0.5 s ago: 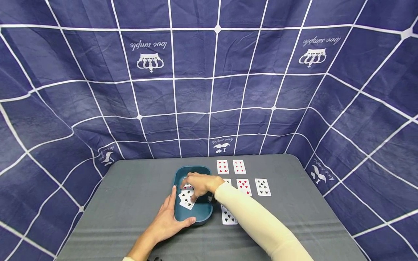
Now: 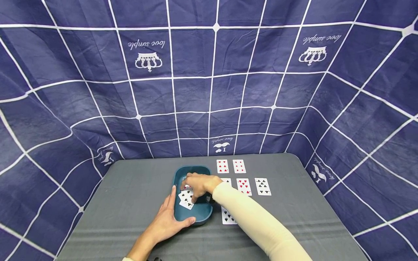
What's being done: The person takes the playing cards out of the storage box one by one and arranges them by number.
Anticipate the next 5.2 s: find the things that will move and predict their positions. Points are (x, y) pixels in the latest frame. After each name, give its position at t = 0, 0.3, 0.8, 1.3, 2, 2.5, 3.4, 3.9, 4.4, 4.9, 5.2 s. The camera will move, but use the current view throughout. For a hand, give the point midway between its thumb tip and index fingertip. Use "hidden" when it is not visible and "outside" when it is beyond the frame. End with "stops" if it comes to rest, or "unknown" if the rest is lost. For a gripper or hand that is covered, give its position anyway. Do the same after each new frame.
six of spades playing card: (187, 195) (186, 194) (186, 194) (186, 194) (186, 190) (188, 187) (191, 181) (200, 175) (210, 172) (221, 165) (229, 164)
right hand: (183, 200) (184, 200) (184, 200) (184, 199) (181, 194) (180, 189) (185, 186) (193, 179) (204, 176) (216, 172) (223, 169)

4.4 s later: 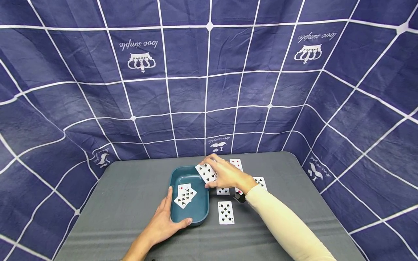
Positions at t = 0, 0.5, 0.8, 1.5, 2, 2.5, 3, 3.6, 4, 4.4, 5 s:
six of spades playing card: (206, 173) (217, 166) (225, 164) (240, 162) (249, 162) (251, 163) stops
right hand: (200, 177) (212, 172) (219, 170) (236, 166) (245, 165) (248, 166) (248, 168) (248, 167) (246, 162) (242, 160) (222, 169)

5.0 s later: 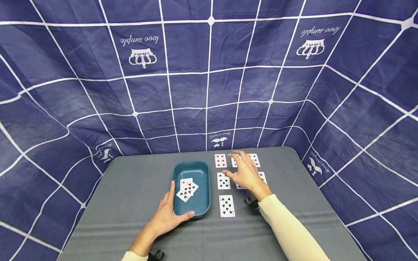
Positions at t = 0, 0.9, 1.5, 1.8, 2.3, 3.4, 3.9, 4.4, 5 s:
eight of clubs playing card: (187, 191) (187, 191) (185, 190) (184, 191) (184, 191) (184, 190) (185, 183) stops
right hand: (223, 165) (183, 185) (178, 194) (178, 196) (180, 195) (178, 196) (180, 187) stops

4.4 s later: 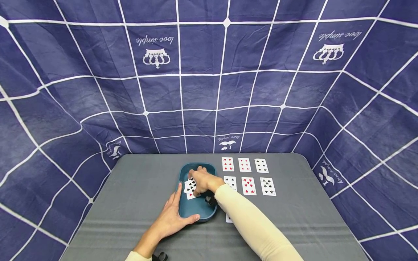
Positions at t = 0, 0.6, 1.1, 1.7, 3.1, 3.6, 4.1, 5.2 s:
eight of clubs playing card: (192, 185) (194, 184) (206, 186) (218, 188) (251, 207) (253, 210) stops
right hand: (189, 189) (189, 187) (202, 190) (216, 194) (251, 213) (253, 217) (254, 220) (235, 203)

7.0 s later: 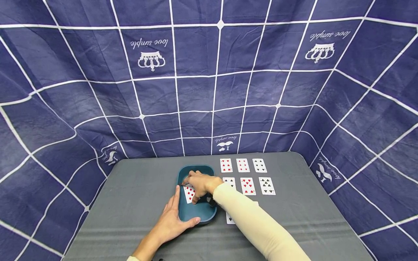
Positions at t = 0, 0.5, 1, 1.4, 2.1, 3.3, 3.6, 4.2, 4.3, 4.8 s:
eight of diamonds playing card: (191, 194) (191, 193) (190, 193) (191, 193) (192, 193) (202, 185) (214, 183) (235, 189) (239, 190) (259, 196)
right hand: (183, 197) (184, 197) (185, 198) (185, 197) (185, 199) (194, 188) (207, 187) (230, 193) (234, 194) (256, 202)

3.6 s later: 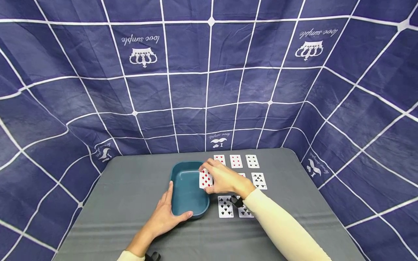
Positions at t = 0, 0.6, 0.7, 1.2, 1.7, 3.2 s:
eight of diamonds playing card: (206, 178) (226, 184) (231, 185) (250, 191) (261, 196) (265, 204)
right hand: (199, 182) (222, 188) (226, 189) (247, 197) (257, 203) (263, 212)

